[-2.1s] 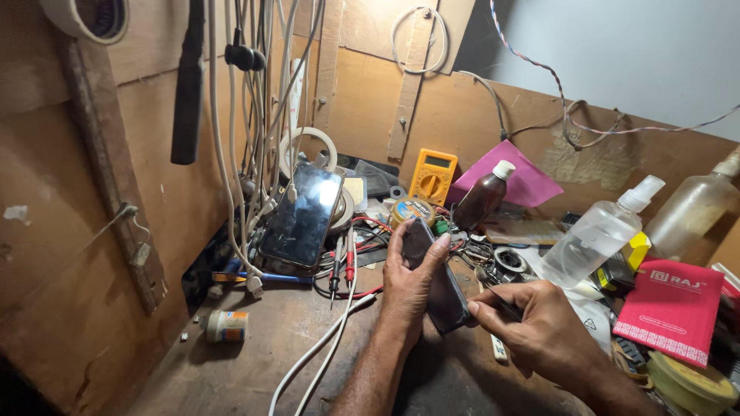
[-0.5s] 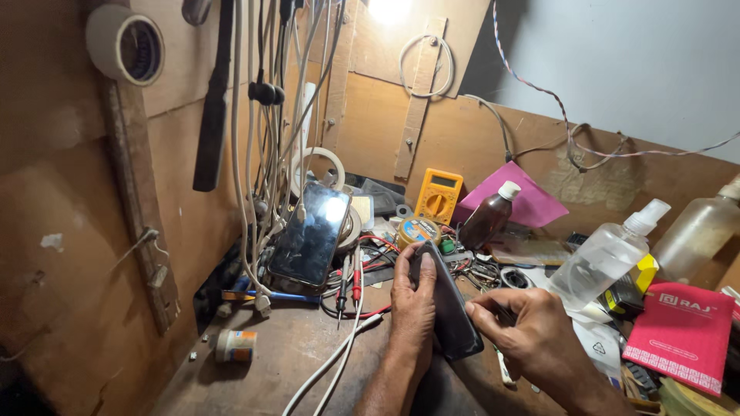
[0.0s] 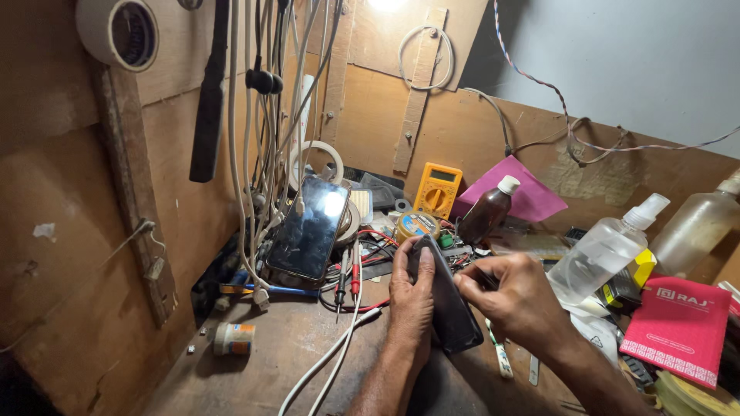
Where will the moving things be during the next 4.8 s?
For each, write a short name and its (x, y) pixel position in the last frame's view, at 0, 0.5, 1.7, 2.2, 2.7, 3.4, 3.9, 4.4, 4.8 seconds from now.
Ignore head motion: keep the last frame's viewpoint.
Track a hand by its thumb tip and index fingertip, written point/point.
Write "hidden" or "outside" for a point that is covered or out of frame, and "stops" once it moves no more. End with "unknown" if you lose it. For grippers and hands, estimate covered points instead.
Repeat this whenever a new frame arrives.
dark grey smartphone: (447, 296) (436, 298) (427, 293) (418, 283) (420, 278) (454, 294) (451, 294) (455, 296) (455, 290)
thin metal pry tool with blue band: (483, 280) hidden (506, 343) (495, 336) (493, 310) (542, 320) (532, 311) (516, 309) (530, 306)
left hand: (425, 250)/(423, 238) (420, 246)/(416, 238) (397, 240)/(415, 257) (381, 242)/(414, 265) (384, 242)/(417, 251) (444, 277)/(427, 265) (440, 279)/(445, 279) stops
right hand: (458, 279)/(461, 282) (467, 329)/(469, 344) (450, 337)/(459, 319) (448, 317)/(452, 315) (448, 300)/(451, 305) (490, 307)/(493, 292) (484, 298)/(488, 290) (463, 306)/(474, 294) (492, 298)/(481, 285)

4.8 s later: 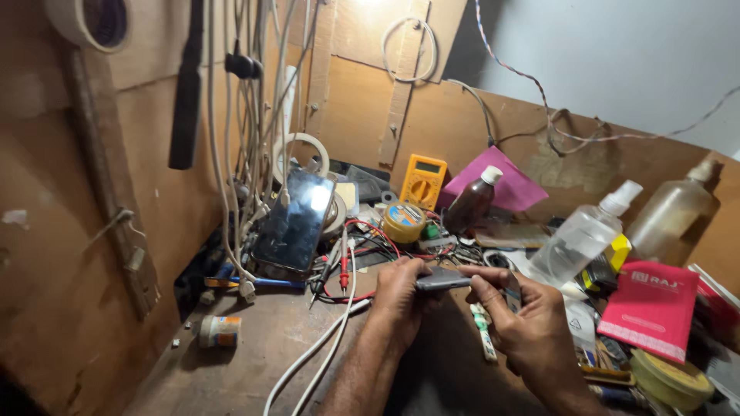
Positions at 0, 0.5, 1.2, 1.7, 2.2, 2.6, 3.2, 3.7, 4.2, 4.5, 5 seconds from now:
dark grey smartphone: (441, 280) (439, 286) (438, 292) (443, 289) (442, 288) (439, 288) (439, 287) (437, 287) (455, 285) (454, 287) (450, 289)
thin metal pry tool with blue band: (512, 291) (513, 302) (508, 311) (508, 308) (513, 310) (511, 313) (508, 319) (509, 323) (532, 323) (535, 329) (518, 332)
left hand: (425, 267)/(427, 266) (426, 272)/(434, 275) (428, 275)/(429, 275) (431, 275)/(426, 269) (431, 274)/(429, 266) (430, 274)/(429, 264) (430, 273)/(427, 261) (430, 272)/(427, 262) (455, 279)/(405, 237) (458, 280)/(397, 233) (465, 268)/(413, 239)
right hand: (475, 285)/(465, 273) (465, 293)/(462, 282) (461, 302)/(466, 299) (459, 305)/(463, 298) (475, 303)/(465, 293) (468, 304)/(464, 295) (472, 308)/(467, 294) (468, 309)/(465, 296) (490, 311)/(487, 302) (488, 317)/(489, 300) (481, 315)/(489, 304)

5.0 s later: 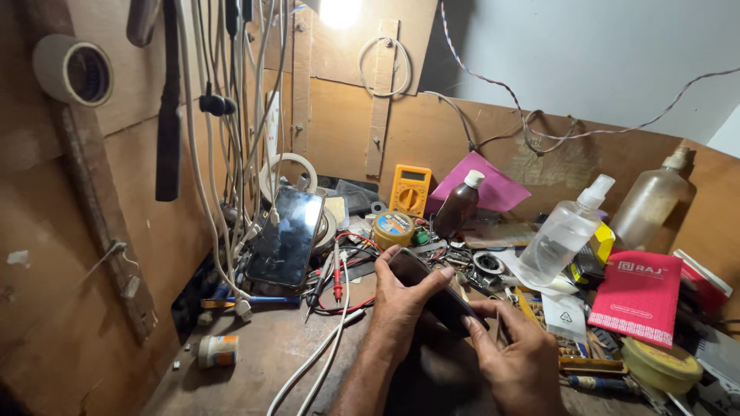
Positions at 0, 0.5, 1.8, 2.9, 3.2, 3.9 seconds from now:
dark grey smartphone: (435, 295) (423, 300) (414, 304) (420, 309) (421, 313) (425, 314)
left hand: (445, 273)/(398, 249) (384, 244)/(393, 243) (374, 247)/(388, 235) (374, 246)/(392, 244) (378, 249)/(403, 242) (380, 250)/(412, 252)
right hand: (467, 318)/(474, 306) (451, 273)/(442, 282) (401, 268)/(402, 257) (403, 269)/(398, 261) (402, 273)/(398, 264) (406, 272)/(400, 272)

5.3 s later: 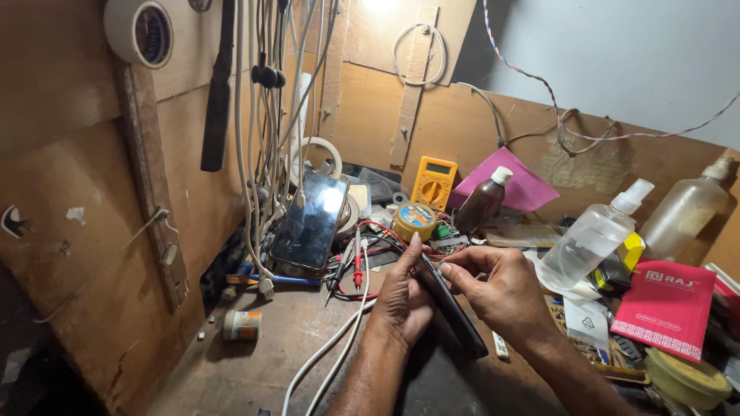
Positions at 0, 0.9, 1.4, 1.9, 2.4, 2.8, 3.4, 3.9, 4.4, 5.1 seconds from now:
right hand: (446, 270)/(443, 262) (448, 271)/(448, 264) (447, 271)/(444, 261) (450, 277)/(446, 271) (446, 272)/(440, 268) (444, 272)/(441, 273) (439, 271)/(435, 266) (437, 279)/(434, 269) (449, 274)/(448, 278) (443, 282)/(439, 271)

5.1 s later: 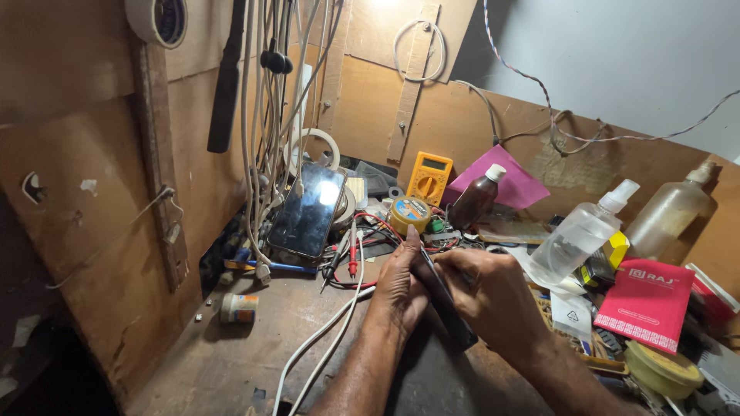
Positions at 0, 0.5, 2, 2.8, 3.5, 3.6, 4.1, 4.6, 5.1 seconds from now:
dark grey smartphone: (443, 298) (447, 299) (461, 301) (458, 301) (460, 300) (459, 302) (461, 301) (460, 300) (457, 297)
left hand: (411, 229)/(427, 231) (413, 230)/(427, 243) (435, 240)/(440, 247) (434, 238)/(437, 244) (439, 240)/(438, 242) (439, 241)/(439, 242) (439, 241)/(439, 242) (439, 241)/(439, 242) (462, 258)/(442, 246)
right hand: (440, 271)/(437, 261) (453, 268)/(451, 275) (486, 271)/(474, 278) (495, 290)/(488, 295) (488, 304)/(491, 301) (489, 307)/(493, 297) (492, 306)/(495, 298) (493, 317)/(492, 307) (489, 307)/(488, 302)

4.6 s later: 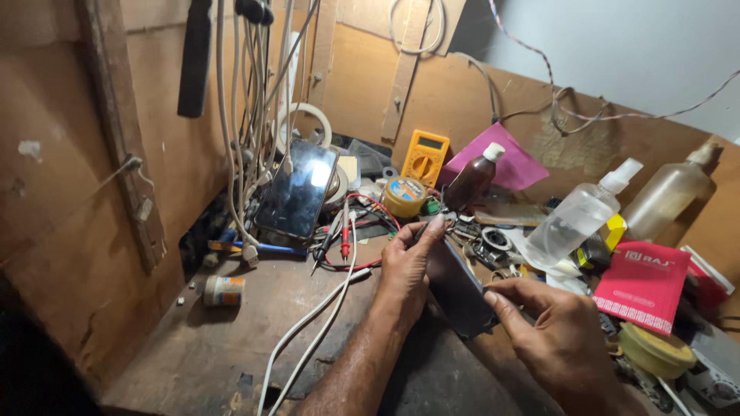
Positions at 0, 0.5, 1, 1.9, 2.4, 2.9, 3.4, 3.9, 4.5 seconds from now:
dark grey smartphone: (456, 283) (453, 280) (442, 262) (440, 260) (440, 260) (441, 262) (440, 261) (436, 262) (431, 263)
thin metal pry tool with blue band: hidden hidden (489, 278) (505, 296) (502, 295) (510, 284) (504, 301) stops
left hand: (435, 222)/(436, 223) (459, 240)/(438, 228) (458, 230)/(426, 204) (457, 230)/(428, 204) (456, 229)/(425, 204) (459, 233)/(429, 203) (456, 234)/(428, 201) (450, 232)/(424, 203) (442, 233)/(418, 207)
right hand: (490, 300)/(489, 291) (486, 290)/(485, 285) (485, 284)/(482, 273) (480, 285)/(477, 266) (479, 285)/(478, 269) (486, 283)/(485, 282) (476, 295)/(482, 305) (472, 304)/(469, 302) (472, 298)/(467, 304)

